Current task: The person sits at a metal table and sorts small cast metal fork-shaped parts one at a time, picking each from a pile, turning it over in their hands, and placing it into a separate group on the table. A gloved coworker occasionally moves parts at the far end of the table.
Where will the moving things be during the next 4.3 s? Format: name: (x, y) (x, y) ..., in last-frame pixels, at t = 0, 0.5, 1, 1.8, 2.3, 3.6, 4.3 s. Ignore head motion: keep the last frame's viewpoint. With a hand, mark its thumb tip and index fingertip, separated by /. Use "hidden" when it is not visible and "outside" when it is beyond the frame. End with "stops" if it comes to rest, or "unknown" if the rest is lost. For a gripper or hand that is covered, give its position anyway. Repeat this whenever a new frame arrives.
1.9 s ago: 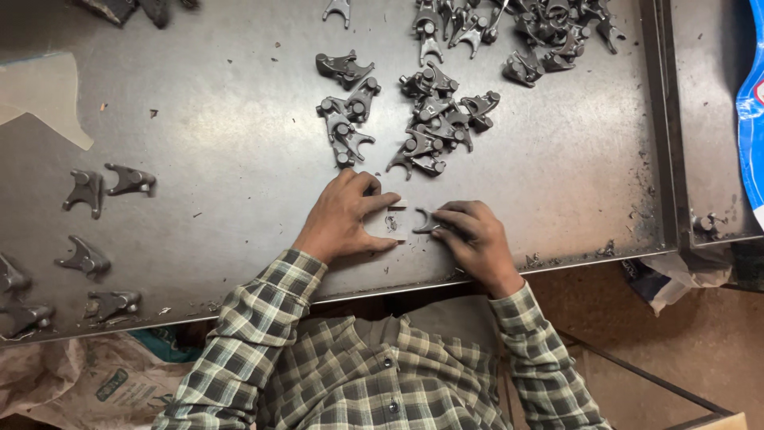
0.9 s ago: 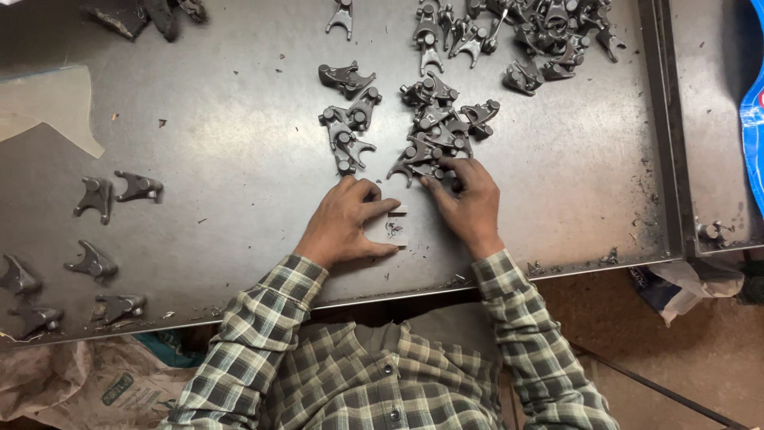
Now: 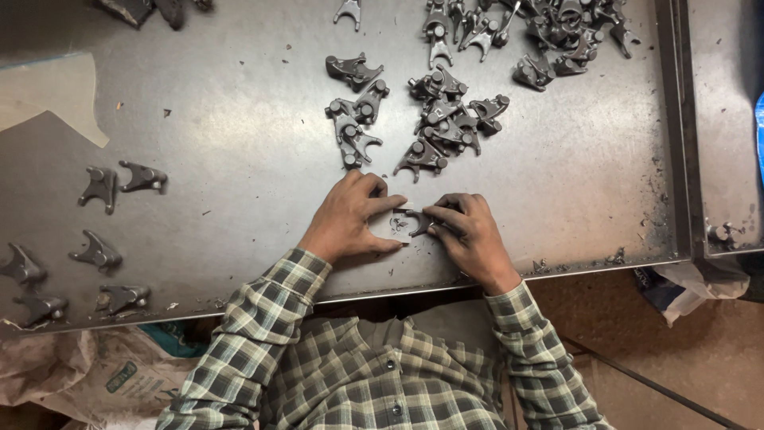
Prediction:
cast metal fork: (425, 223) (427, 230) (456, 219) (442, 225) hidden hidden hidden
cast metal fork: (426, 155) (426, 155) (426, 155) (426, 155) (426, 155) (700, 202) hidden
cast metal fork: (408, 164) (408, 164) (408, 164) (408, 164) (408, 164) (408, 164) (434, 191)
right hand: (433, 231)/(428, 211) (439, 237)/(435, 218) (454, 236)/(462, 210) (445, 237)/(445, 216) (455, 190)/(472, 160) (665, 207)/(720, 192) (448, 202)/(452, 188)

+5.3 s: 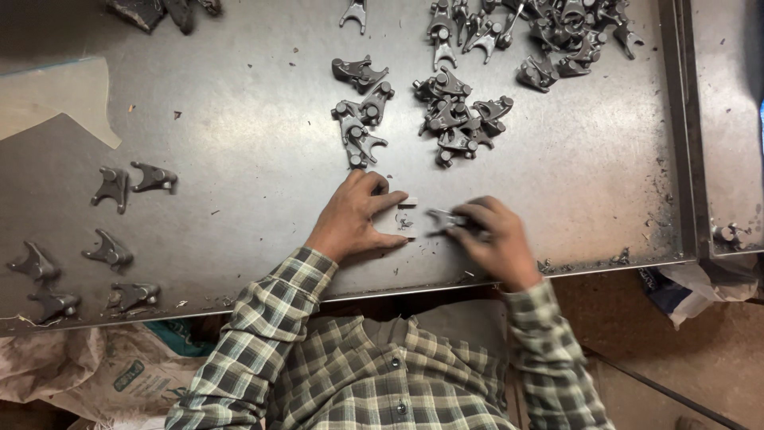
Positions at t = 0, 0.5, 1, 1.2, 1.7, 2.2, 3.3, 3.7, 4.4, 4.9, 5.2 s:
cast metal fork: (455, 143) (455, 143) (461, 219) (437, 223) (516, 237) hidden hidden hidden hidden hidden hidden
cast metal fork: hidden hidden (450, 166) (450, 166) (450, 166) (448, 170) (415, 220) hidden hidden hidden hidden
cast metal fork: hidden hidden (443, 121) (443, 121) (443, 121) (443, 121) (443, 121) (441, 121) (451, 206) (430, 220) (425, 222)
right hand: (454, 231)/(458, 211) (450, 182)/(466, 162) (454, 229)/(459, 210) (436, 233)/(435, 216) (539, 220)/(533, 202) (434, 188)/(439, 164) (422, 230)/(424, 212) (449, 145)/(453, 124) (444, 214)/(453, 195) (433, 228)/(435, 210) (427, 232)/(427, 209)

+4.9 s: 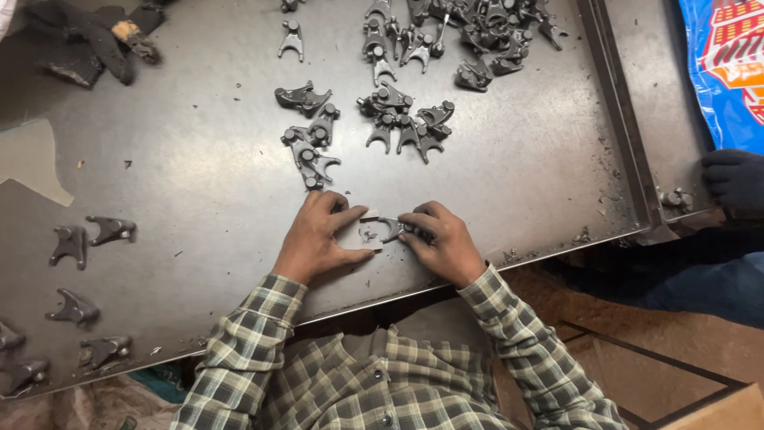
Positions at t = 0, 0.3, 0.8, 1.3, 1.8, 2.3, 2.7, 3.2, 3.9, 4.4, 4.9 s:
flat notched metal gauge: (355, 235) (355, 236) (331, 246) (330, 245) (335, 244) (333, 242) (334, 241) (335, 243) (335, 242) (333, 239) (315, 231)
cast metal fork: hidden hidden hidden hidden hidden (417, 195) (401, 182) (390, 224) (379, 232) (377, 228) (453, 224)
cast metal fork: hidden hidden hidden hidden (401, 168) (428, 190) stops
left hand: (368, 254)/(363, 210) (365, 256)/(360, 212) (332, 270)/(323, 226) (333, 268)/(322, 223) (340, 268)/(327, 224) (342, 265)/(330, 221) (341, 263)/(330, 220) (346, 268)/(332, 222) (346, 266)/(337, 219) (344, 260)/(336, 214) (332, 251)/(310, 212)
right hand: (401, 235)/(400, 218) (396, 241)/(392, 218) (584, 113)/(677, 69) (262, 169)/(273, 118) (403, 173)/(404, 145) (424, 215)/(429, 203) (392, 195)/(397, 167) (399, 228)/(397, 201) (384, 241)/(380, 221) (381, 237)/(379, 218) (455, 235)/(461, 215)

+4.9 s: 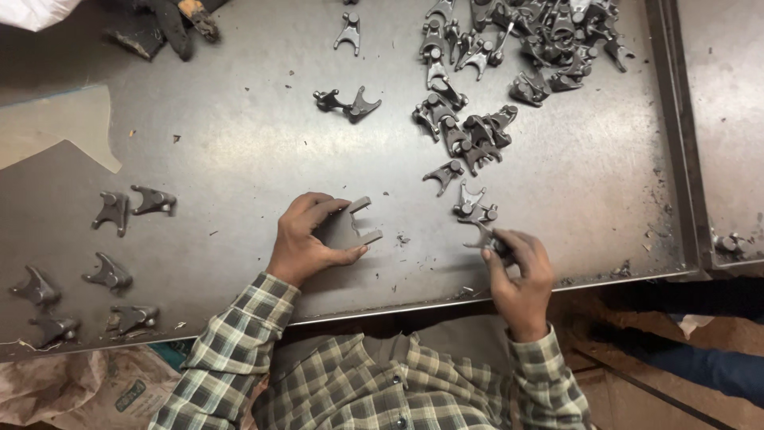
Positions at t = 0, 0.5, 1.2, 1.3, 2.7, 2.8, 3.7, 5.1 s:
flat notched metal gauge: (346, 227) (350, 243) (383, 245) (383, 244) stops
cast metal fork: (487, 238) (471, 250) (423, 247) (423, 246) (145, 238) stops
cast metal fork: (469, 201) (469, 201) (469, 201) (469, 201) (428, 254) (426, 249) (412, 238) hidden
cast metal fork: (482, 215) (482, 215) (482, 215) (482, 215) (482, 215) (482, 215) (482, 215) (418, 241)
left hand: (360, 248)/(344, 207) (360, 270)/(348, 223) (391, 272)/(389, 222) (393, 273)/(391, 223) (390, 264)/(388, 218) stops
right hand: (488, 249)/(497, 230) (471, 261)/(483, 241) (427, 257)/(428, 233) (427, 257)/(428, 233) (431, 267)/(427, 239) (432, 255)/(432, 236) (417, 246)/(418, 228) (420, 251)/(415, 236)

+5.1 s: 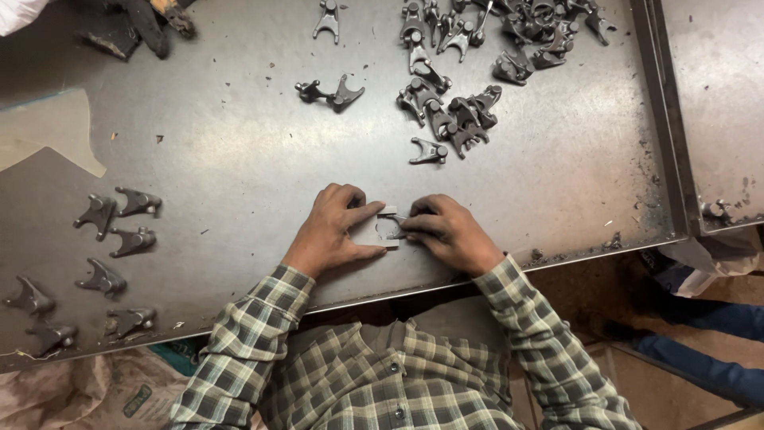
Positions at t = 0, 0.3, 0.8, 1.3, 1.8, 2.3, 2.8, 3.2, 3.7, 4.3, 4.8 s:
cast metal fork: (408, 227) (476, 229) hidden hidden hidden hidden hidden hidden hidden hidden hidden
cast metal fork: (429, 152) (429, 152) (429, 154) (406, 225) hidden hidden hidden hidden hidden hidden hidden
cast metal fork: (345, 94) (345, 94) (345, 94) (345, 94) (345, 94) (370, 81) (429, 221) (412, 223) (407, 225) hidden hidden
cast metal fork: (310, 91) (310, 91) (310, 91) (310, 91) (310, 91) (310, 91) (310, 91) (310, 91) (310, 91) (388, 139) (422, 220)
right hand: (412, 238)/(406, 223) (488, 244)/(482, 215) (426, 170)/(434, 147) (410, 234)/(410, 215) (519, 153)/(575, 103) (341, 109)/(326, 97) (424, 235)/(430, 200) (418, 229)/(415, 209) (418, 229)/(419, 213) (378, 157)/(402, 138) (427, 230)/(429, 208)

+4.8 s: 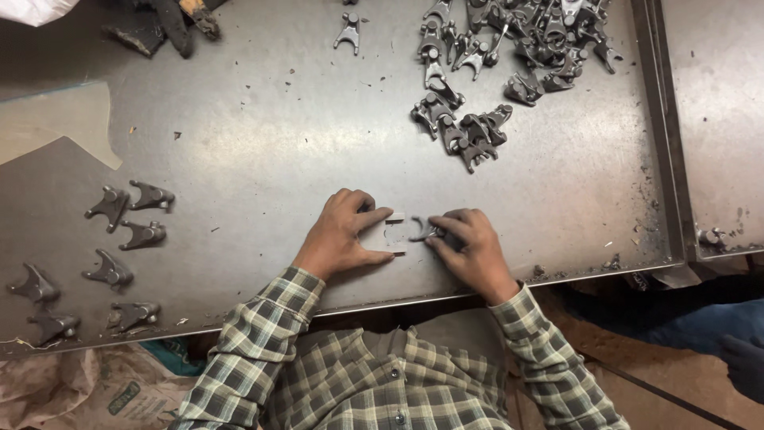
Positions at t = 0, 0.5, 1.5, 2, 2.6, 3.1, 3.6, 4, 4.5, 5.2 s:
cast metal fork: (430, 231) (565, 213) hidden hidden hidden hidden hidden hidden hidden hidden
cast metal fork: (476, 153) (476, 153) (430, 232) (525, 224) hidden hidden hidden hidden hidden hidden
cast metal fork: hidden hidden (475, 129) (475, 129) (508, 151) (423, 234) (652, 205) hidden hidden hidden
cast metal fork: hidden hidden hidden hidden (474, 129) (474, 129) (474, 129) (474, 129) (454, 195) (415, 232)
right hand: (431, 240)/(434, 219) (556, 204)/(565, 186) (434, 244)/(435, 221) (532, 216)/(537, 203) (505, 158)/(514, 146) (432, 244)/(429, 226) (619, 215)/(653, 195) (478, 130)/(493, 94) (459, 203)/(464, 184) (422, 244)/(422, 223)

